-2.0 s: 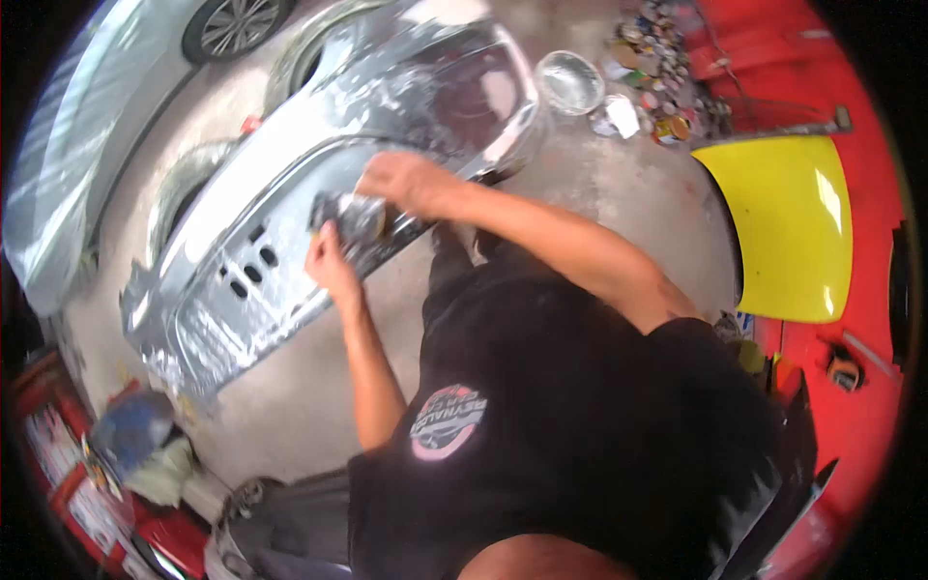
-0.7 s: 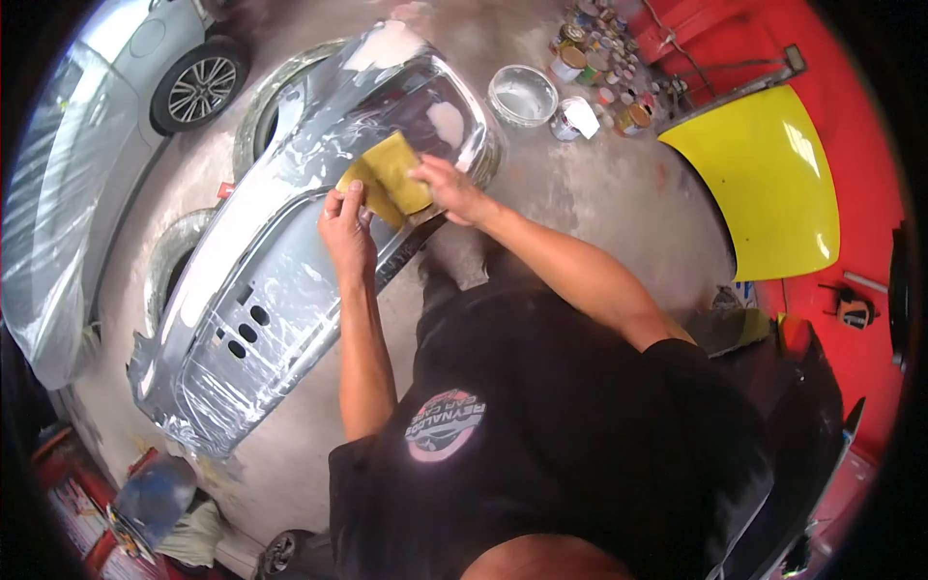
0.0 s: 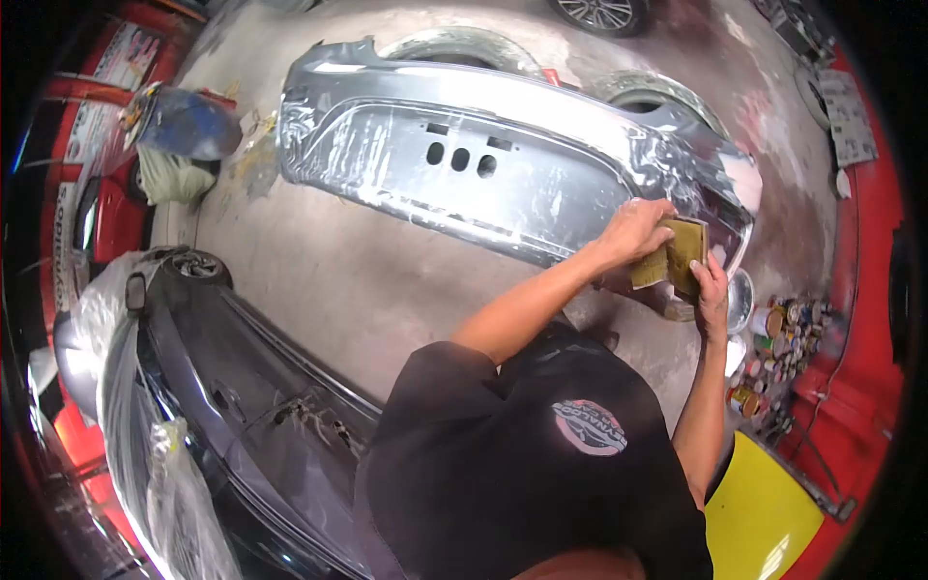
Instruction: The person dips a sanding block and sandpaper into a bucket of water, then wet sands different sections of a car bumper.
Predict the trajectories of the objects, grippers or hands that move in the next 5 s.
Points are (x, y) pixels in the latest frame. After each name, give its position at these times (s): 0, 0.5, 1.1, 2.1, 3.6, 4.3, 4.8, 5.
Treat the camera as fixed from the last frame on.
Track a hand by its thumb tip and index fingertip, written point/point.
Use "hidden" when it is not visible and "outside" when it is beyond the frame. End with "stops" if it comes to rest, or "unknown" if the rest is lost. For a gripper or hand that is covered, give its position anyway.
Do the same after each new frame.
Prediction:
sanding block with yellow sandpaper: (676, 257) (680, 232) (670, 253) (676, 252) (532, 205) (575, 220) (591, 237) (592, 238)
left hand: (664, 230)/(666, 210) (664, 224)/(662, 216) (662, 247)/(672, 250) (675, 258)/(672, 242) (529, 212)/(528, 178) (528, 222)/(531, 194) (521, 221)/(530, 204) (525, 227)/(535, 210)
right hand: (696, 261)/(687, 239) (684, 249)/(706, 221) (662, 266)/(682, 244) (668, 278)/(684, 256) (512, 242)/(543, 206) (563, 236)/(594, 230) (583, 249)/(604, 242) (582, 251)/(601, 242)

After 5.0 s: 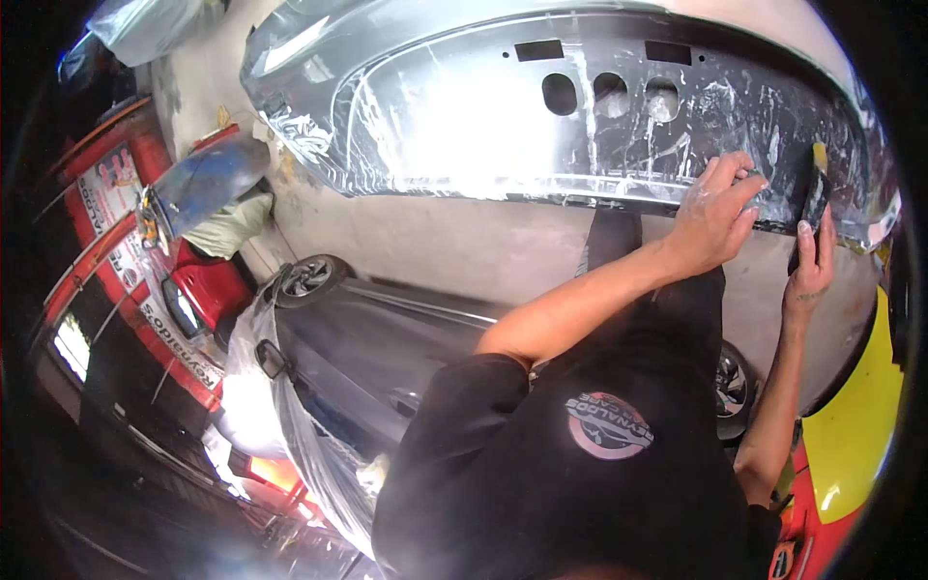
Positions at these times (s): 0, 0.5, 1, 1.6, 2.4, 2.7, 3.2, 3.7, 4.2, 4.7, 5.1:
sanding block with yellow sandpaper: (813, 196) (883, 250) hidden hidden hidden hidden hidden hidden hidden hidden hidden
left hand: (750, 212)/(759, 180) (803, 192)/(812, 169) unknown
right hand: (807, 221)/(823, 200) (864, 280)/(884, 258) unknown

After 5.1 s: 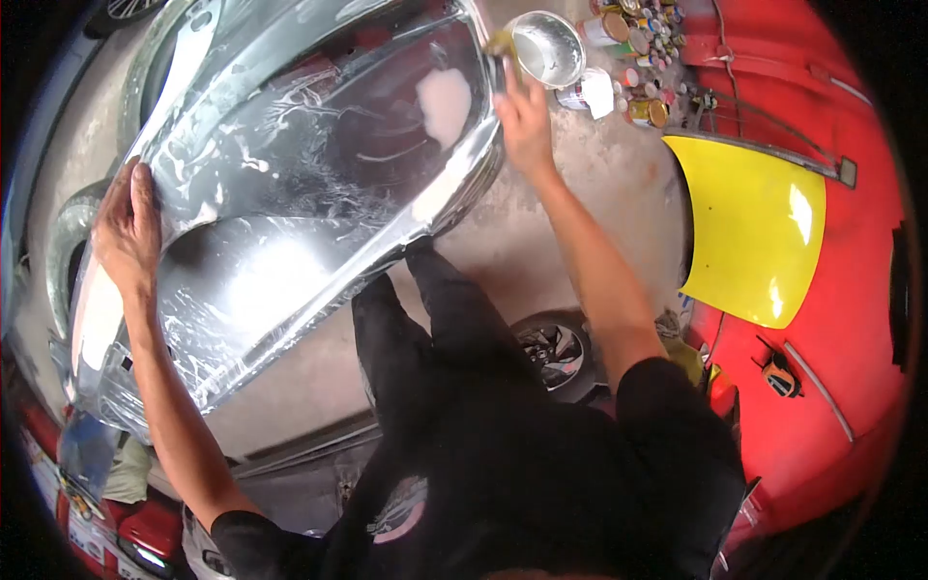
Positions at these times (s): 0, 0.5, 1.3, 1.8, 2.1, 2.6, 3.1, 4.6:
sanding block with yellow sandpaper: (502, 61) (500, 42) (497, 28) (499, 26) (499, 24) (490, 31) (498, 45) (498, 33)
right hand: (497, 95)/(504, 65) (496, 73)/(500, 45) (492, 58)/(498, 32) (489, 30)/(490, 10) (492, 46)/(496, 25) (495, 38)/(496, 33) (495, 82)/(499, 57) (493, 58)/(498, 27)

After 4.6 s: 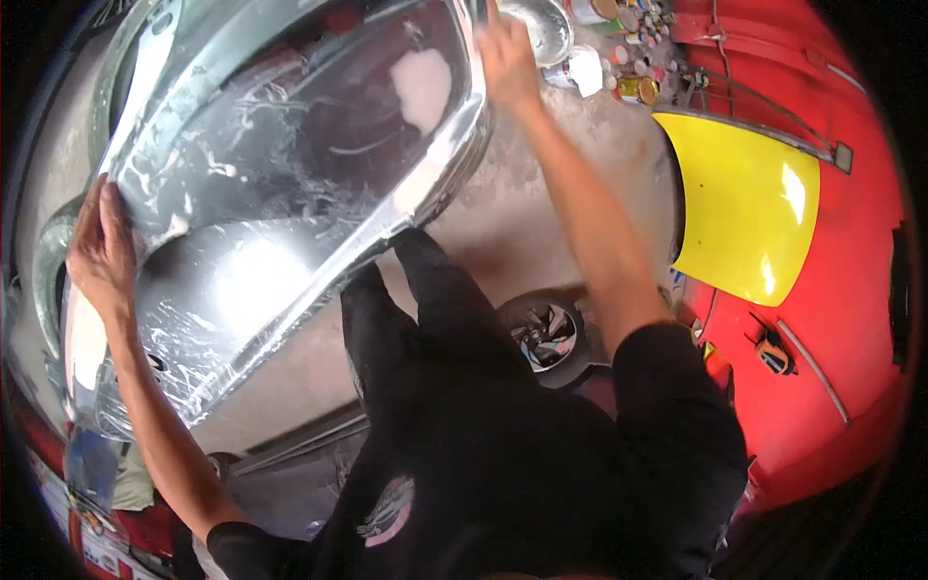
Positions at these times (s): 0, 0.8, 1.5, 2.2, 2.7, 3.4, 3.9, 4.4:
sanding block with yellow sandpaper: (481, 10) (479, 10) (478, 5) (478, 1) outside outside outside (494, 27)
right hand: (476, 37)/(481, 3) (464, 35)/(463, 6) (483, 9)/outside (467, 15)/outside (472, 34)/(473, 4) (481, 18)/outside (480, 21)/outside (480, 60)/(484, 26)

